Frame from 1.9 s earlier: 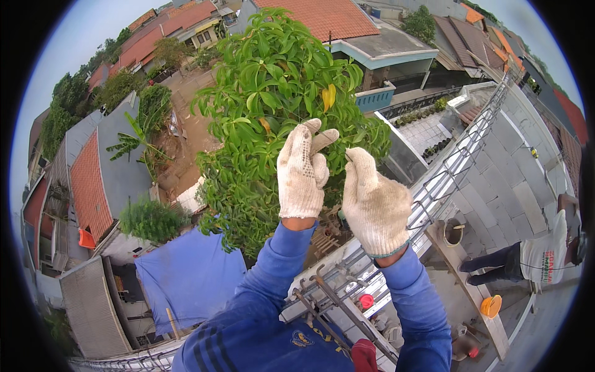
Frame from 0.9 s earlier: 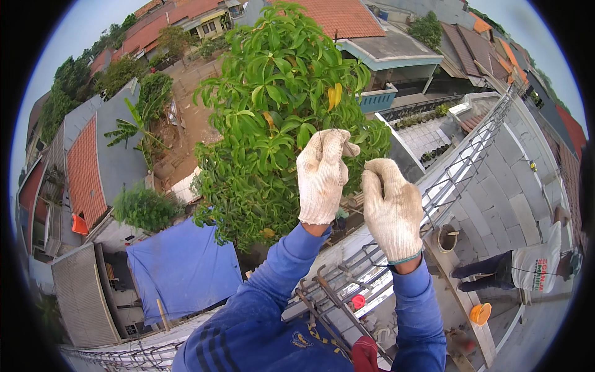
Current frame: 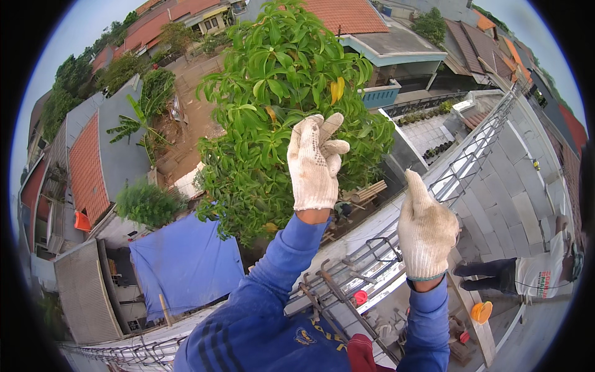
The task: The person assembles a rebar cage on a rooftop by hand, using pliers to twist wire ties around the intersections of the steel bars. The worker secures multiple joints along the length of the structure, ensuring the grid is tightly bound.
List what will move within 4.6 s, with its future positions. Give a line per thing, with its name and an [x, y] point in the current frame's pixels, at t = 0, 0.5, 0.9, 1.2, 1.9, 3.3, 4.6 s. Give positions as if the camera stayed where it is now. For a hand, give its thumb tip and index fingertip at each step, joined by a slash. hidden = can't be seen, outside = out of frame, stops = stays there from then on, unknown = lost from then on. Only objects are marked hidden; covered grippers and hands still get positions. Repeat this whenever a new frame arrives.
thin steel tie wire: [358, 141] [343, 146] [309, 110] [339, 108] [423, 69] [403, 150] [367, 139]
left hand: [307, 124]/[319, 119] [290, 121]/[300, 114] [300, 120]/[310, 115] [304, 122]/[317, 118] [385, 155]/[389, 168] [385, 161]/[397, 173] [326, 123]/[334, 117]
right hand: [411, 196]/[411, 173] [411, 206]/[407, 182] [383, 163]/[386, 131] [380, 135]/[381, 131] [428, 90]/[421, 83] [408, 151]/[402, 146] [383, 165]/[383, 154]

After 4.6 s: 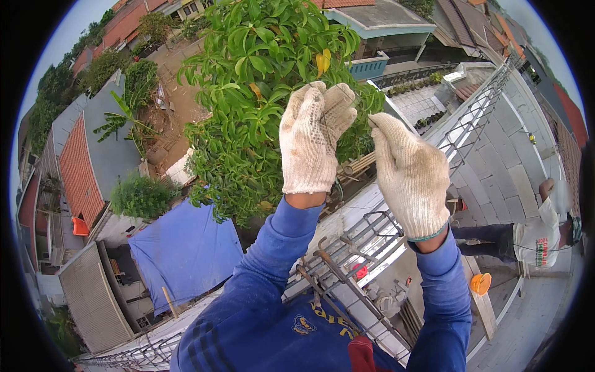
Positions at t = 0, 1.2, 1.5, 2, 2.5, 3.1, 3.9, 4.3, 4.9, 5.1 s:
thin steel tie wire: [358, 107] [328, 135] [310, 128] [151, 141] [376, 123] [407, 155] [436, 173] [447, 161] [444, 182] [474, 153]
left hand: [312, 93]/[320, 86] [237, 85]/[251, 77] [207, 91]/[211, 91] [156, 117]/[160, 110] [362, 117]/[368, 126] [406, 155]/[409, 162] [421, 163]/[415, 161] [425, 178]/[421, 171] [419, 190]/[423, 181] [411, 171]/[409, 168]
right hand: [378, 135]/[377, 122] [358, 155]/[351, 145] [384, 166]/[375, 160] [373, 136]/[380, 98] [405, 122]/[395, 99] [426, 155]/[411, 136] [450, 183]/[453, 176] [455, 174]/[463, 164] [466, 175]/[457, 193] [513, 166]/[520, 148]

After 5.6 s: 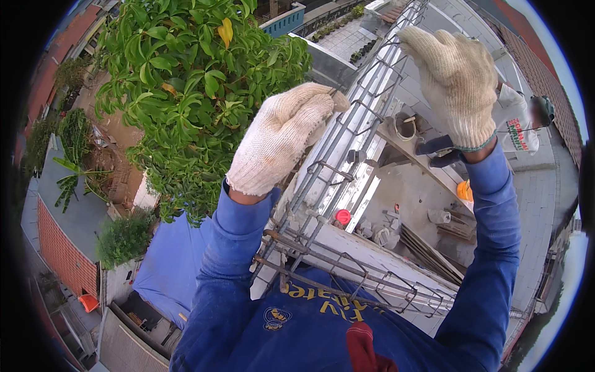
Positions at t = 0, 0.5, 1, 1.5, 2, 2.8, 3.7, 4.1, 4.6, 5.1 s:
thin steel tie wire: [370, 65] [350, 89] [342, 106] [316, 101] [312, 66] [317, 87] [292, 120] [304, 126] [320, 129] [412, 117]
left hand: [331, 105]/[344, 107] [311, 88]/[314, 76] [299, 129]/[303, 116] [263, 78]/[266, 67] [297, 84]/[307, 81] [262, 146]/[264, 135] [209, 140]/[205, 138] [229, 183]/[232, 180] [220, 180]/[223, 166] [244, 196]/[249, 192]
right hand: [417, 60]/[400, 45] [405, 108]/[392, 90] [394, 116]/[375, 100] [384, 113]/[365, 88] [338, 71]/[322, 56] [377, 44]/[372, 37] [405, 120]/[396, 122] [410, 86]/[403, 78] [412, 116]/[403, 103] [419, 168]/[403, 160]

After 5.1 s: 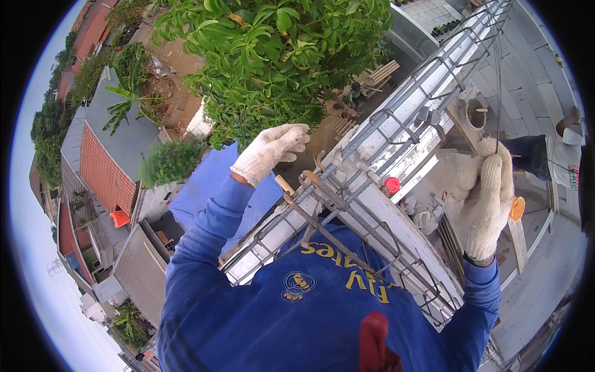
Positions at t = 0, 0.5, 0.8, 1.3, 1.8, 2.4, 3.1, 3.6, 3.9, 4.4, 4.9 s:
thin steel tie wire: [498, 93] [477, 85] [534, 74] [471, 92] [339, 54] [308, 89] [327, 76] [306, 88] [291, 111] [298, 108] [299, 114]
left hand: [297, 131]/[304, 128] [325, 147]/[336, 150] [321, 151]/[334, 153] [306, 173]/[317, 183] [330, 138]/[338, 140] [330, 153]/[339, 146] [328, 157]/[337, 150] [335, 155]/[333, 156] [336, 151]/[337, 154] [333, 155]/[341, 146] [338, 145]/[344, 138]
right hand: [495, 154]/[479, 139] [464, 166]/[454, 156] [521, 141]/[504, 130] [505, 89]/[491, 83] [343, 75]/[357, 90] [332, 116]/[342, 127] [349, 116]/[347, 123] [340, 107]/[347, 102] [332, 118]/[338, 112] [327, 122]/[331, 119] [315, 127]/[323, 122]

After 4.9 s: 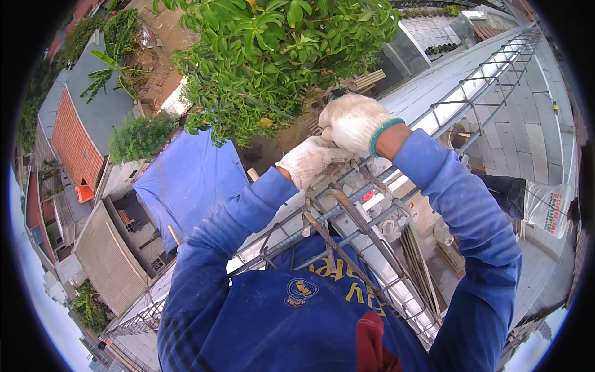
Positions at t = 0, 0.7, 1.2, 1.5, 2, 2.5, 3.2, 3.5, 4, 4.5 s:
thin steel tie wire: [311, 119] [334, 145] [343, 151] [343, 156] [353, 136] [364, 116] [369, 102] [363, 97] [373, 102] [374, 116]
dark-handled pliers: [446, 154] [446, 154] [446, 154] [446, 154] [446, 154] [446, 154] [480, 155] [523, 128] [396, 109] [368, 109]
left hand: [348, 159]/[352, 153] [339, 148]/[342, 143] [339, 154]/[342, 148] [342, 157]/[345, 153] [363, 137]/[372, 131] [368, 140]/[368, 136] [372, 128]/[375, 129] [372, 128]/[374, 128] [372, 119]/[378, 119] [369, 120]/[380, 115]
right hand: [328, 137]/[335, 132] [348, 151]/[354, 142] [353, 154]/[358, 147] [360, 155]/[360, 148] [349, 150]/[355, 140] [492, 151]/[489, 137] [506, 164]/[502, 139] [527, 164]/[510, 138] [404, 112]/[376, 107] [380, 110]/[342, 116]

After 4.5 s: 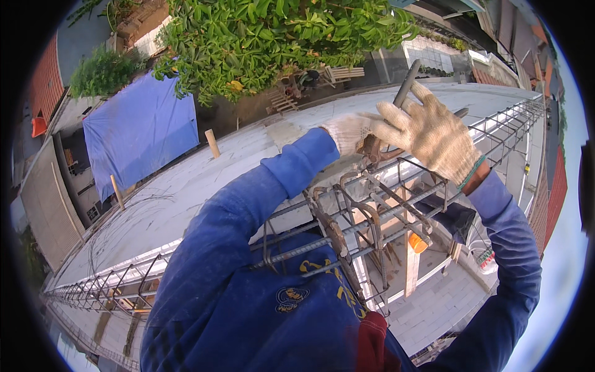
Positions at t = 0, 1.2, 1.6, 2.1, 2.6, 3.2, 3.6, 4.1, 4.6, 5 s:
thin steel tie wire: [383, 126] hidden [369, 150] [349, 90] [390, 83] [382, 82] [400, 35] hidden hidden hidden
dark-handled pliers: [398, 126] hidden [372, 115] [375, 114] [386, 130] [397, 106] [395, 116] [384, 110] [395, 110] [379, 113]
left hand: [378, 129]/[389, 127] [402, 160]/[392, 149] [388, 134]/[384, 141] [389, 146]/[389, 151] [411, 158]/[388, 110] [409, 145]/[404, 135] [404, 144]/[404, 144] [407, 125]/[397, 111] [400, 123]/[395, 129] [396, 128]/[390, 124]
right hand: [406, 130]/[372, 122] [379, 106]/[376, 102] [394, 92]/[386, 76] [365, 41]/[355, 64] [389, 57]/[375, 64] [412, 60]/[392, 49] [409, 40]/[389, 65] [369, 39]/[373, 54] [399, 48]/[381, 38] [364, 50]/[362, 53]

